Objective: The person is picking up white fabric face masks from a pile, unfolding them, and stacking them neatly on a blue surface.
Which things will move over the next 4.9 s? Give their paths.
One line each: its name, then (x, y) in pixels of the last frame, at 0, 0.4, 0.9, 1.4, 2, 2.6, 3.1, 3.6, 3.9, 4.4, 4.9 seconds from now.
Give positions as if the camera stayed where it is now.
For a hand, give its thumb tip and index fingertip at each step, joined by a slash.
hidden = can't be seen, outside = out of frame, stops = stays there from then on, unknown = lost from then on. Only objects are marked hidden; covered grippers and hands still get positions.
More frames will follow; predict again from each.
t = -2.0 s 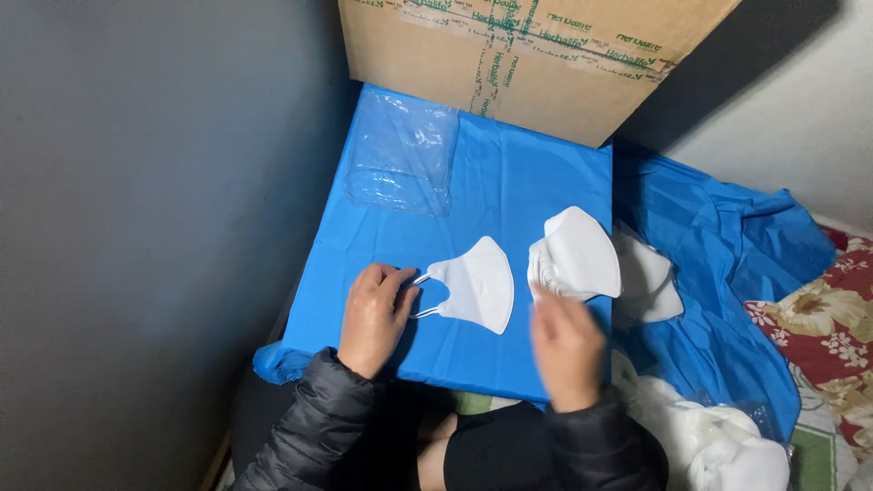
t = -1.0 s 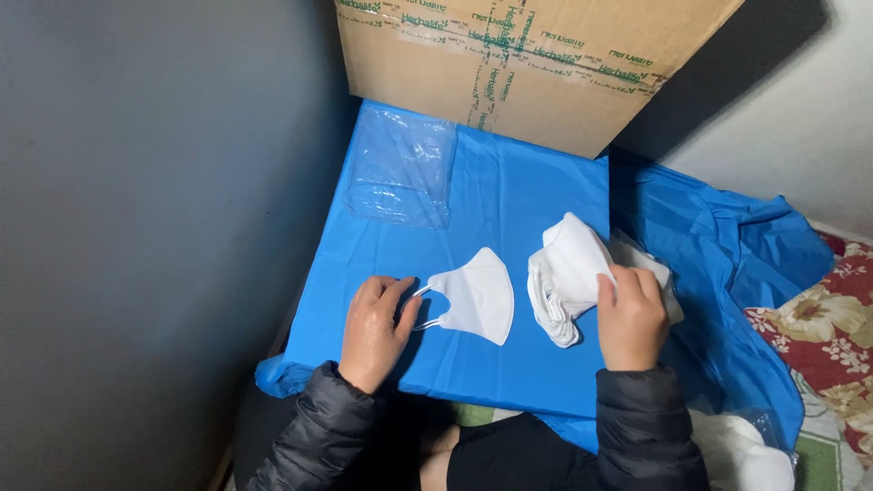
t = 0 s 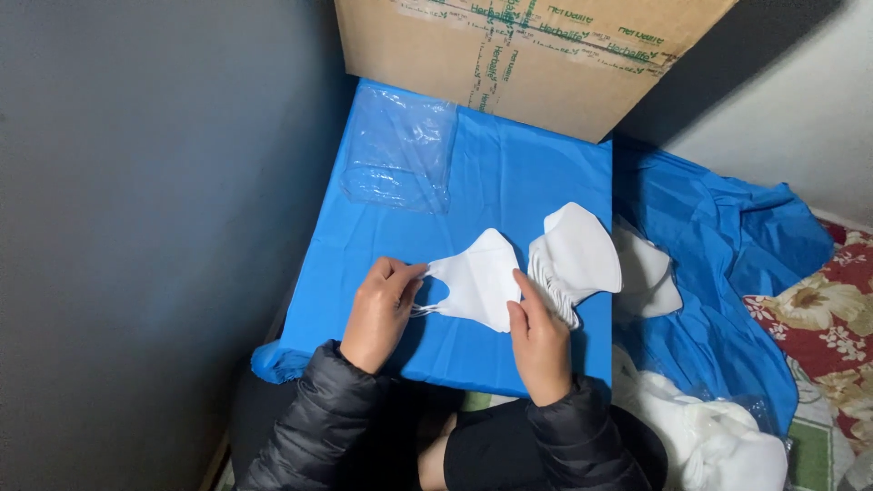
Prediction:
white fabric face mask: (582, 250) (582, 250) (582, 250) (581, 247) (578, 247) (582, 248) (489, 276) (476, 281) stops
right hand: (516, 303)/(519, 272) (506, 304)/(502, 285) (578, 284)/(576, 268) (590, 269)/(621, 241) (590, 273)/(618, 237) (618, 269)/(621, 256) (522, 307)/(542, 264) (506, 304)/(504, 280) (505, 306)/(501, 284) (604, 275)/(631, 244) (590, 275)/(624, 241)

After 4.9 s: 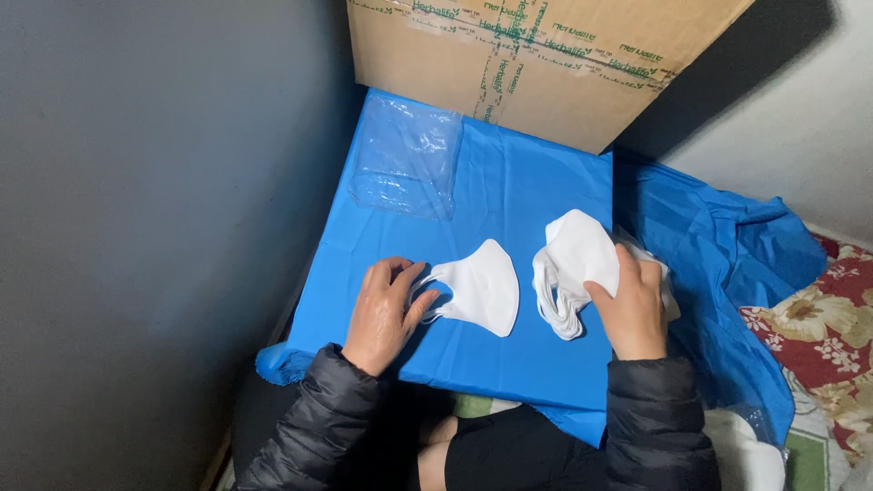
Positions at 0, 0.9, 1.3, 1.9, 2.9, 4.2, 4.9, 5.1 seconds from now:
white fabric face mask: (581, 254) (506, 278) (483, 284) (480, 285) (484, 287) (484, 287) hidden hidden
white fabric face mask: hidden (583, 256) (583, 256) (583, 256) (582, 253) (582, 255) (492, 280) (486, 284)
left hand: (438, 292)/(422, 269) (453, 307)/(442, 255) (422, 287)/(428, 271) (427, 289)/(421, 274) (436, 292)/(422, 271) (438, 297)/(425, 272) (430, 283)/(439, 258) (427, 287)/(432, 270)
right hand: (590, 282)/(623, 249) (540, 314)/(553, 274) (518, 309)/(520, 280) (508, 312)/(509, 289) (590, 283)/(622, 253) (614, 275)/(622, 272) (524, 313)/(534, 281) (517, 310)/(515, 286)

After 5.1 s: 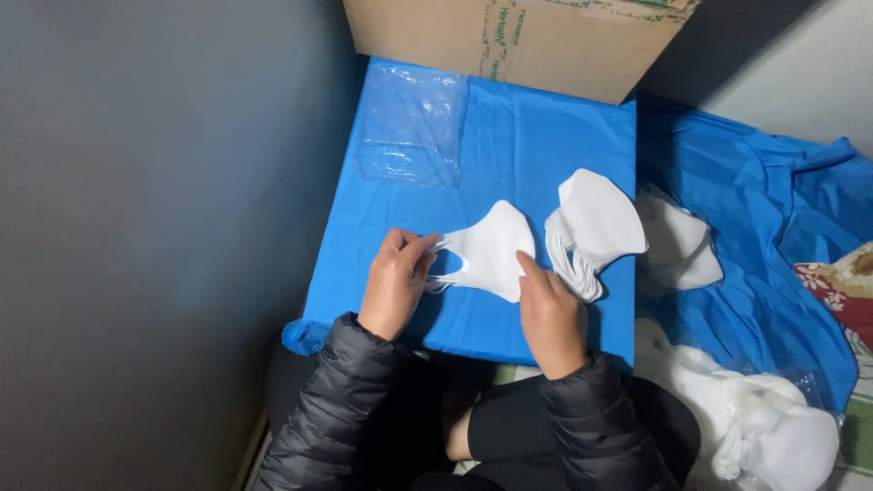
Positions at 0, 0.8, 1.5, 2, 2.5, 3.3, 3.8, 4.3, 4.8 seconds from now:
white fabric face mask: (600, 217) (600, 217) (600, 216) (517, 243) (495, 248) (497, 249) (497, 249) (497, 249) hidden
white fabric face mask: hidden hidden hidden (602, 213) (602, 213) (602, 213) (599, 211) (598, 213) (541, 239)
left hand: (432, 257)/(435, 239) (446, 260)/(436, 241) (443, 262)/(437, 236) (457, 247)/(459, 220) (436, 259)/(439, 238) (445, 252)/(433, 230) (442, 248)/(434, 232) (442, 249)/(432, 228) (481, 276)/(481, 234)
right hand: (527, 276)/(523, 252) (619, 246)/(655, 206) (625, 235)/(631, 233) (549, 282)/(568, 241) (526, 274)/(526, 244) (618, 236)/(638, 209) (613, 238)/(641, 205) (619, 235)/(637, 215) (577, 274)/(578, 259)

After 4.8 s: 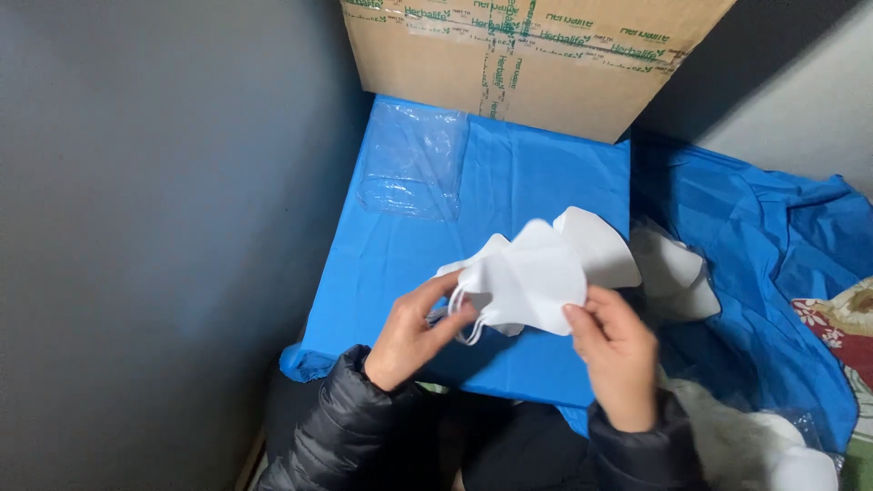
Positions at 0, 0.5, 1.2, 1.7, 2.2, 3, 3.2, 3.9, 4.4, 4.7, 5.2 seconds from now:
white fabric face mask: (532, 278) (489, 282) (488, 284) (489, 286) (489, 286) hidden hidden hidden hidden hidden hidden
white fabric face mask: (599, 247) (599, 247) (599, 247) (599, 247) (589, 249) (518, 277) (496, 281) (487, 284) stops
left hand: (473, 313)/(474, 272) (425, 284)/(433, 271) (429, 290)/(429, 270) (437, 294)/(424, 265) (435, 295)/(423, 264) (440, 288)/(447, 262) (430, 283)/(435, 267) (425, 290)/(431, 276) (434, 293)/(425, 264) stops
right hand: (567, 313)/(568, 297) (526, 303)/(527, 275) (518, 312)/(518, 285) (603, 272)/(644, 237) (602, 273)/(632, 243) (553, 310)/(568, 267) (533, 304)/(540, 271) (517, 305)/(514, 283) (576, 290)/(576, 270) (602, 269)/(642, 230) (609, 271)/(628, 249)

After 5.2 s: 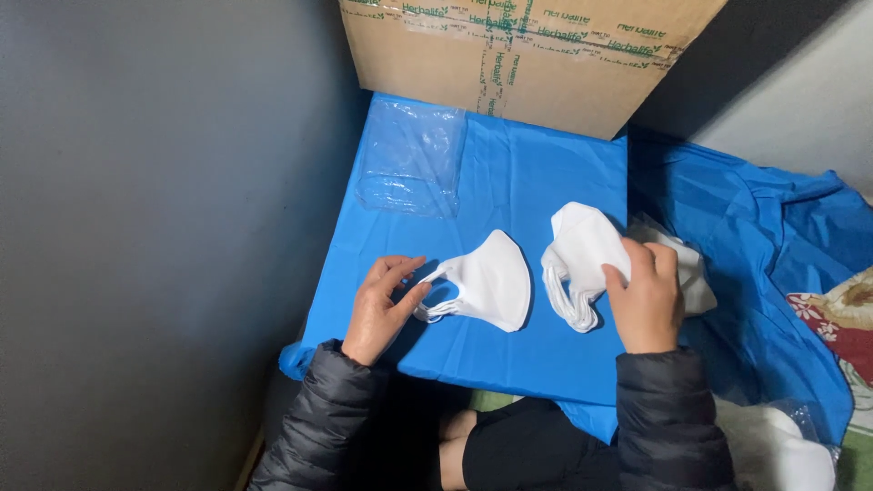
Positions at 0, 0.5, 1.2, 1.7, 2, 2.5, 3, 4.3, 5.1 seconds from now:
white fabric face mask: (588, 247) (540, 272) (492, 278) (489, 280) (490, 281) (490, 281) (490, 281) hidden hidden
white fabric face mask: hidden (592, 246) (592, 246) (592, 246) (592, 246) (589, 246) (587, 250) (491, 279) (491, 282)
left hand: (432, 288)/(425, 260) (480, 314)/(482, 261) (431, 284)/(434, 264) (424, 283)/(432, 270) (436, 287)/(424, 259) (436, 287)/(425, 262) (436, 287)/(423, 260) (431, 284)/(434, 264) (434, 291)/(419, 260)
right hand: (608, 265)/(627, 244) (585, 308)/(591, 273) (522, 300)/(523, 266) (519, 304)/(513, 281) (569, 287)/(573, 265) (598, 268)/(628, 238) (624, 260)/(629, 254) (525, 301)/(523, 270) (583, 285)/(592, 261)

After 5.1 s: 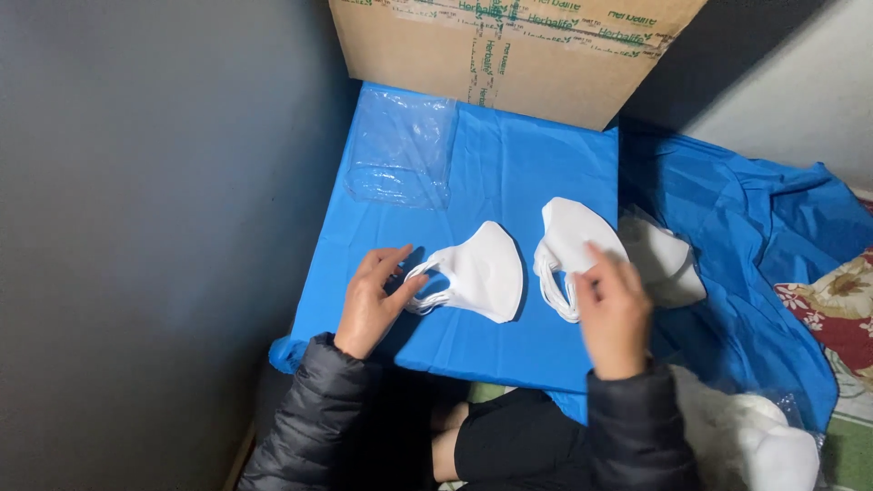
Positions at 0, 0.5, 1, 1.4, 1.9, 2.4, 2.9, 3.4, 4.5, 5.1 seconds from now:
white fabric face mask: (580, 239) (581, 239) (577, 243) (511, 268) (487, 267) (481, 270) (485, 271) (485, 271) hidden hidden
white fabric face mask: hidden hidden hidden (585, 242) (585, 242) (585, 242) (585, 242) (583, 239) (518, 266) (485, 269)
left hand: (426, 282)/(411, 250) (426, 284)/(416, 257) (420, 281)/(412, 252) (447, 282)/(445, 244) (423, 266)/(429, 248) (418, 274)/(427, 259) (427, 281)/(415, 249) (424, 282)/(409, 253) (454, 268)/(455, 239) (424, 276)/(430, 253)
right hand: (575, 274)/(585, 250) (592, 263)/(622, 230) (614, 265)/(621, 259) (543, 305)/(557, 260) (519, 291)/(523, 260) (509, 294)/(510, 268) (538, 293)/(541, 266) (595, 261)/(626, 227) (557, 302)/(569, 264) (519, 296)/(519, 265)

